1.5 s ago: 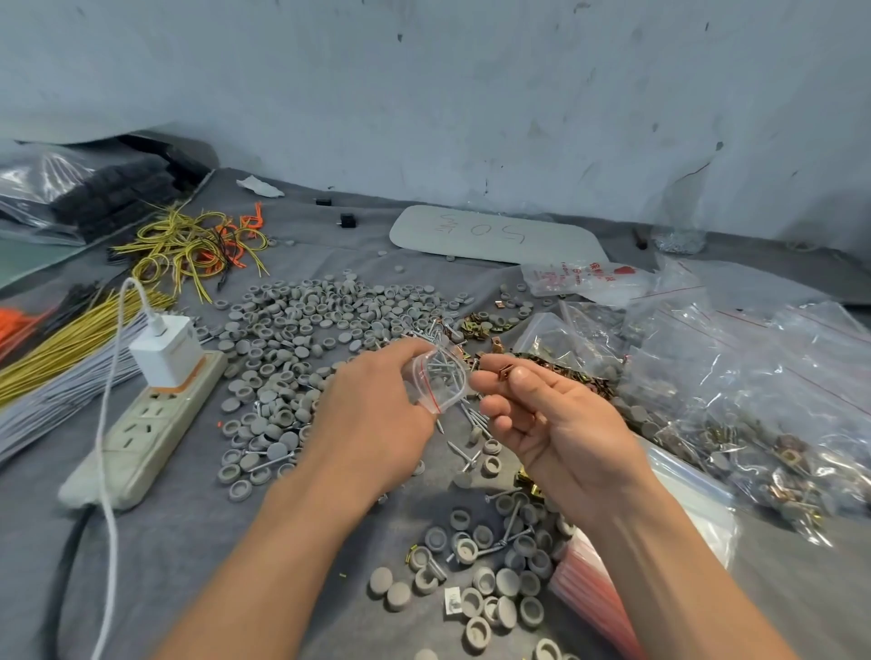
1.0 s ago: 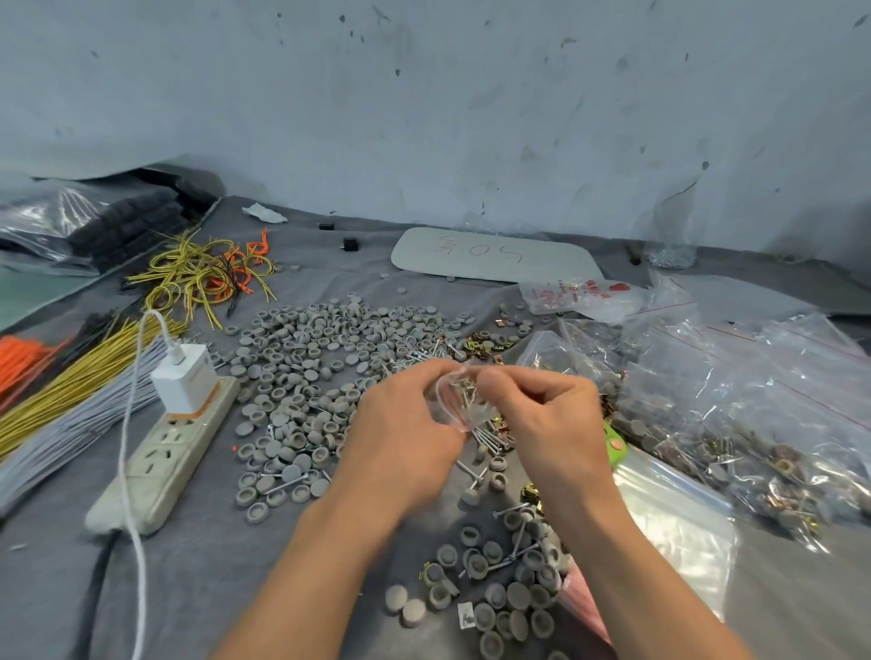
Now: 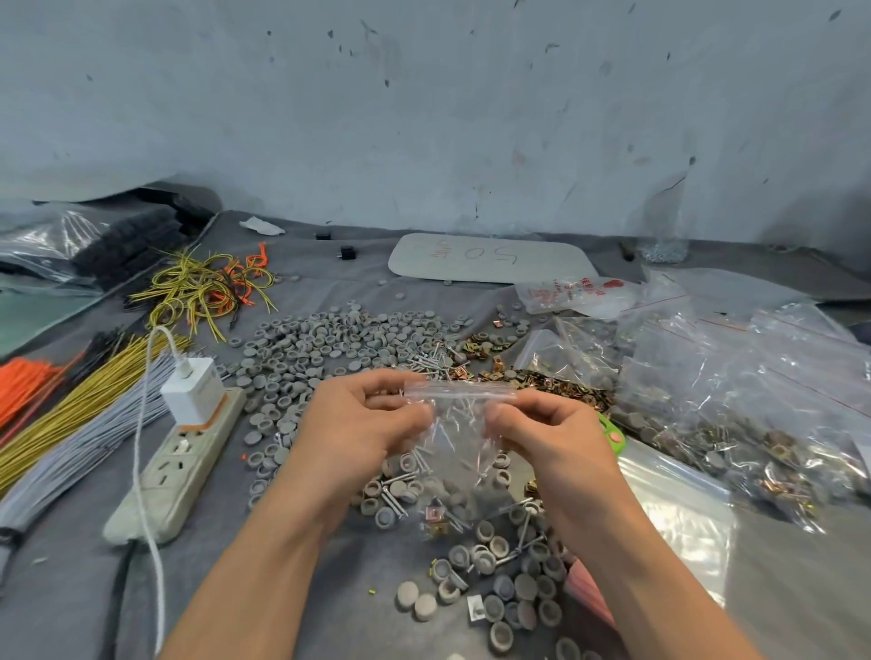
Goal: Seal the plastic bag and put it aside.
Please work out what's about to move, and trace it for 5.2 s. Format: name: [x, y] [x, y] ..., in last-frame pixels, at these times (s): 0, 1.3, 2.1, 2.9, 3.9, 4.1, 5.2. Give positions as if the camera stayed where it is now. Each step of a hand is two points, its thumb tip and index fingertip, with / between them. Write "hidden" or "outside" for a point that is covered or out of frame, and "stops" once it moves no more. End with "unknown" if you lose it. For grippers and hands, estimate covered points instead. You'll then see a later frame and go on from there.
clear zip bag with hardware: [453, 456] [463, 453] [464, 463] [461, 452] [498, 368] [535, 374] [752, 396]
left hand: [431, 419]/[430, 386] [449, 403]/[448, 392] [472, 406]/[468, 403] [440, 402]/[442, 401] [478, 449]/[483, 414] [536, 428]/[534, 408] [706, 549]/[712, 478]
right hand: [478, 415]/[479, 412] [490, 407]/[492, 405] [466, 409]/[468, 407] [484, 397]/[475, 400] [496, 427]/[486, 422] [547, 431]/[544, 426] [704, 458]/[688, 391]

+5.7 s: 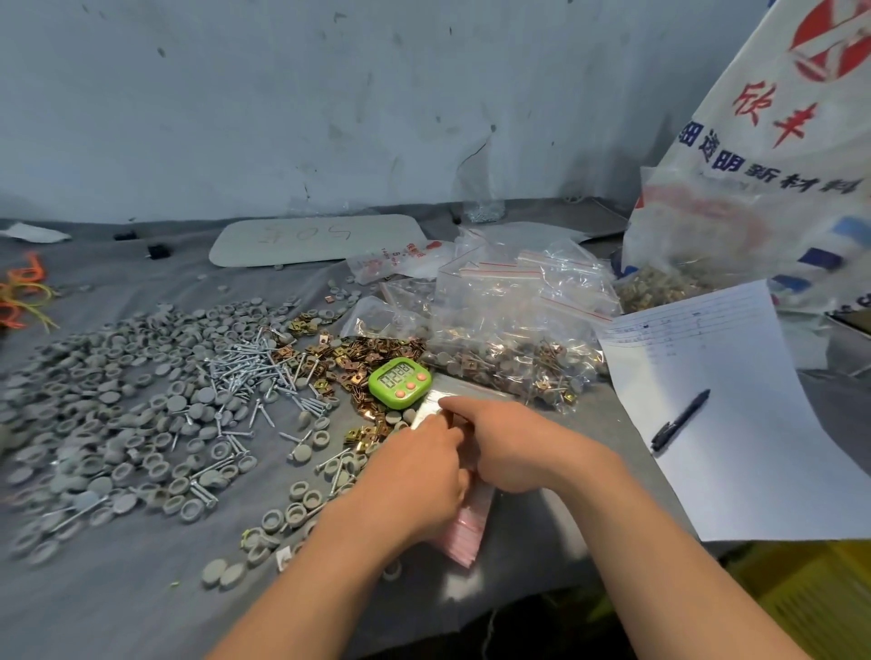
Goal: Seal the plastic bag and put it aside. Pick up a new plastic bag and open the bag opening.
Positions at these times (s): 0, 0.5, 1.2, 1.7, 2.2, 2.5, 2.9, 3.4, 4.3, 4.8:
small clear zip bag: hidden hidden [455, 466] [457, 464] [453, 440] [384, 345] [328, 389] [270, 449] [221, 409] [137, 378]
left hand: [463, 466]/[457, 441] [468, 442]/[478, 431] [432, 469]/[446, 476] [403, 468]/[439, 471] [406, 397]/[411, 408] [366, 373]/[365, 355] [346, 370]/[335, 384] [318, 428]/[301, 423] [169, 388]/[150, 393] [255, 394]/[272, 355]
right hand: [479, 455]/[447, 425] [481, 484]/[438, 415] [471, 460]/[443, 432] [477, 434]/[443, 434] [462, 339]/[456, 350] [410, 284]/[411, 329] [344, 337]/[338, 378] [291, 395]/[288, 421] [257, 386]/[267, 421] [267, 397]/[260, 398]

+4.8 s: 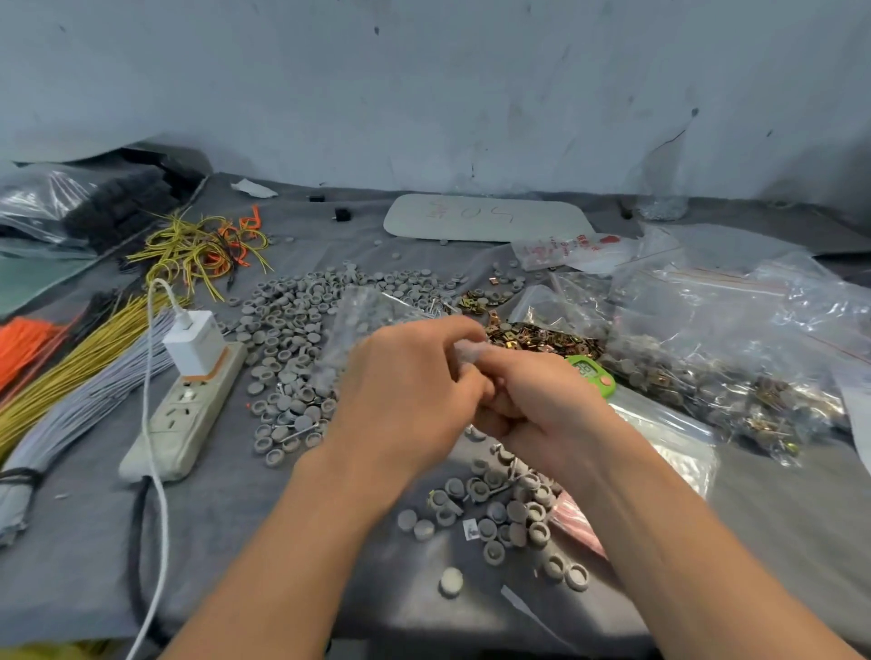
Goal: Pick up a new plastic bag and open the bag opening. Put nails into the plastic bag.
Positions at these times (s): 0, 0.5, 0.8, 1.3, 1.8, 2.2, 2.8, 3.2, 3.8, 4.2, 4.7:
small clear zip bag: [374, 329] [407, 325] [408, 339] [461, 351] [394, 332] [440, 356] [446, 410] [446, 371] [470, 373] [431, 345] [413, 323]
silver nail: hidden hidden hidden hidden hidden hidden hidden hidden hidden [483, 414] [472, 384]
left hand: [478, 367]/[496, 332] [495, 399]/[524, 310] [491, 412]/[536, 314] [457, 391]/[503, 298] [454, 425]/[536, 336] [408, 372]/[445, 304] [436, 455]/[448, 348] [437, 406]/[450, 331] [471, 417]/[489, 348] [462, 360]/[444, 303] [420, 339]/[406, 279]
right hand: [465, 370]/[469, 370] [471, 349]/[459, 346] [470, 378]/[438, 344] [463, 356]/[437, 347] [479, 399]/[455, 353] [519, 375]/[499, 352] [472, 414]/[472, 420] [483, 375]/[485, 386] [468, 367]/[461, 370] [512, 333]/[496, 325] [490, 428]/[475, 427]

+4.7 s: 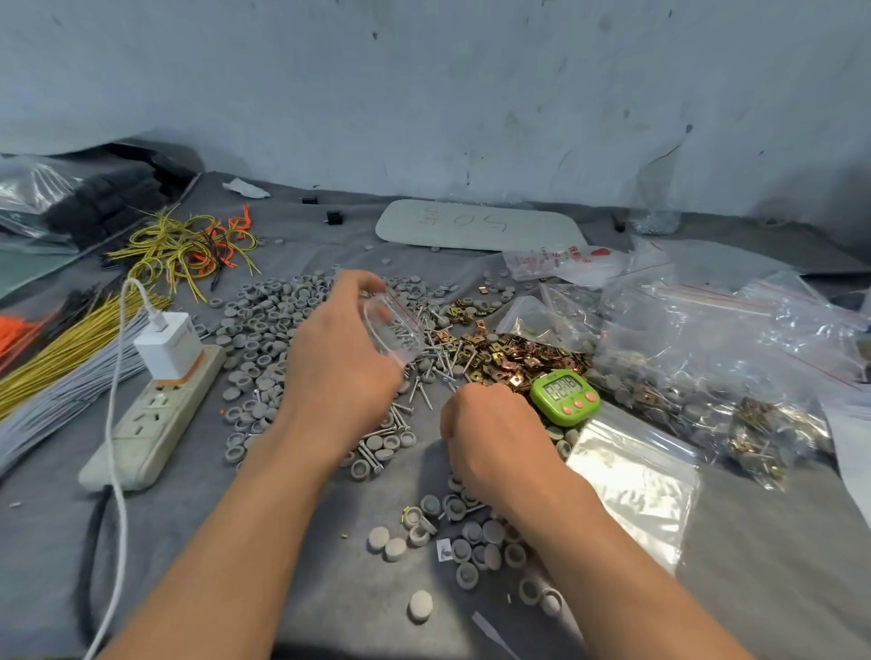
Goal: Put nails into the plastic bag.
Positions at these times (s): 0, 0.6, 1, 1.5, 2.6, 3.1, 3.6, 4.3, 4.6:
small clear zip bag: [393, 333] [432, 383] [422, 375] [411, 371] [402, 344] [403, 351] [400, 365] [397, 369] [375, 338]
silver nail: [450, 399] [432, 356] hidden hidden hidden hidden hidden hidden hidden
silver nail: hidden hidden hidden hidden hidden hidden hidden [485, 483] [483, 442]
left hand: [401, 349]/[388, 288] [439, 408]/[447, 351] [443, 397]/[436, 333] [431, 380]/[421, 321] [418, 374]/[403, 310] [421, 379]/[408, 315] [410, 371]/[413, 330] [404, 378]/[409, 311] [382, 316]/[388, 290]
right hand: [470, 443]/[455, 441] [437, 381]/[429, 368] [489, 384]/[480, 384] [479, 452]/[472, 460] [450, 424]/[454, 427] [456, 429]/[467, 422] [466, 367]/[460, 378] [511, 312]/[497, 325] [489, 462]/[472, 476]

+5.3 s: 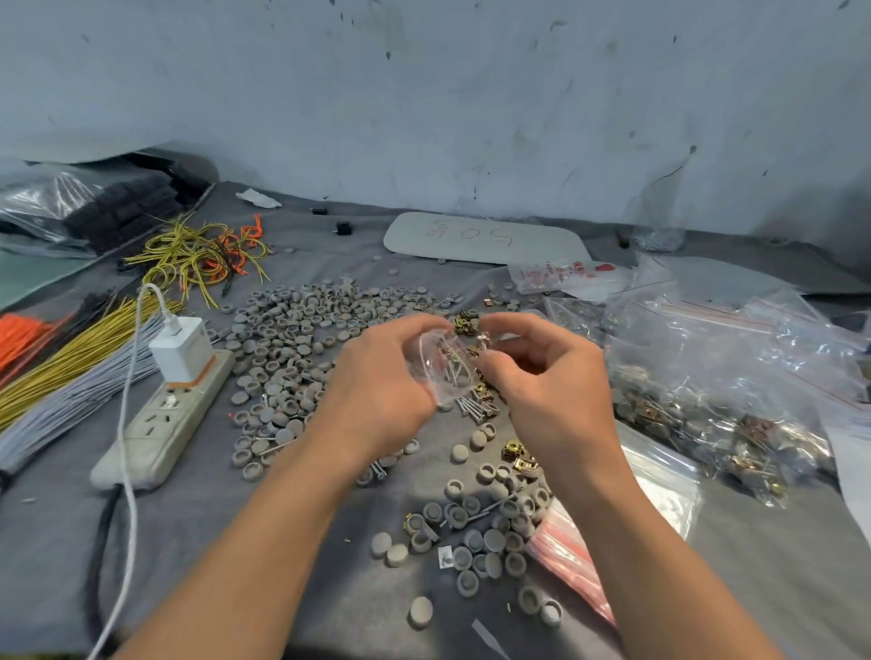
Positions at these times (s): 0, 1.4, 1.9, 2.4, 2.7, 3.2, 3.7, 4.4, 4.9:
small clear zip bag: [441, 370] [371, 335] [380, 337] [361, 335] [378, 347] [440, 351] [468, 373] [409, 360] [399, 360]
silver nail: [485, 510] [485, 510] [485, 510] [493, 448] [498, 412] [506, 355] [501, 340] hidden hidden
left hand: [442, 391]/[458, 326] [359, 288]/[402, 280] [363, 293]/[404, 282] [388, 312]/[384, 291] [401, 348]/[381, 285] [463, 397]/[440, 301] [493, 426]/[487, 342] [432, 360]/[405, 291] [423, 358]/[413, 304]
right hand: [479, 358]/[473, 331] [435, 413]/[416, 399] [429, 401]/[434, 415] [502, 491]/[483, 503] [494, 476]/[501, 471] [502, 370]/[497, 382] [506, 331]/[507, 331] [486, 499]/[481, 492] [483, 493]/[491, 487]

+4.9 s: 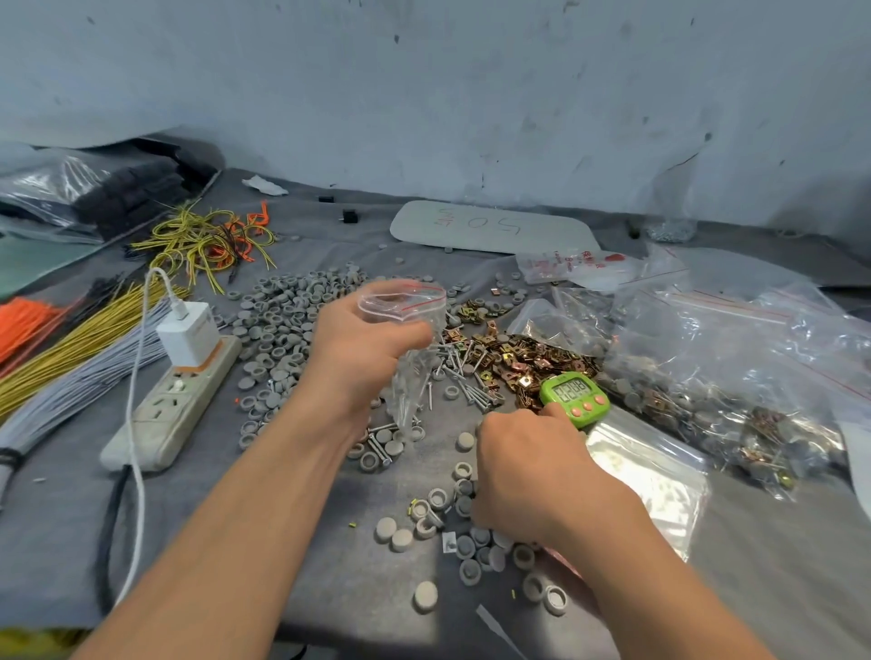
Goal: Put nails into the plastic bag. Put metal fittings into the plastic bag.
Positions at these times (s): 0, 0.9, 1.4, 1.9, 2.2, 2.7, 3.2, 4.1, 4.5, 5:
small clear zip bag: [406, 347] [470, 366] [421, 334] [438, 347] [432, 348] [439, 352] [451, 354] [450, 361] [420, 342] [404, 332]
left hand: [430, 345]/[420, 290] [488, 392]/[479, 328] [442, 366]/[431, 296] [448, 378]/[444, 310] [449, 376]/[443, 310] [450, 379]/[446, 313] [462, 380]/[457, 322] [469, 376]/[474, 331] [424, 301]/[445, 282] [403, 281]/[428, 257]
right hand: [489, 481]/[497, 474] [518, 323]/[509, 317] [520, 422]/[516, 422] [537, 394]/[514, 402] [536, 414]/[527, 417] [551, 436]/[558, 436] [509, 370]/[504, 383] [518, 368]/[515, 388] [469, 420]/[448, 367] [445, 411]/[428, 396]

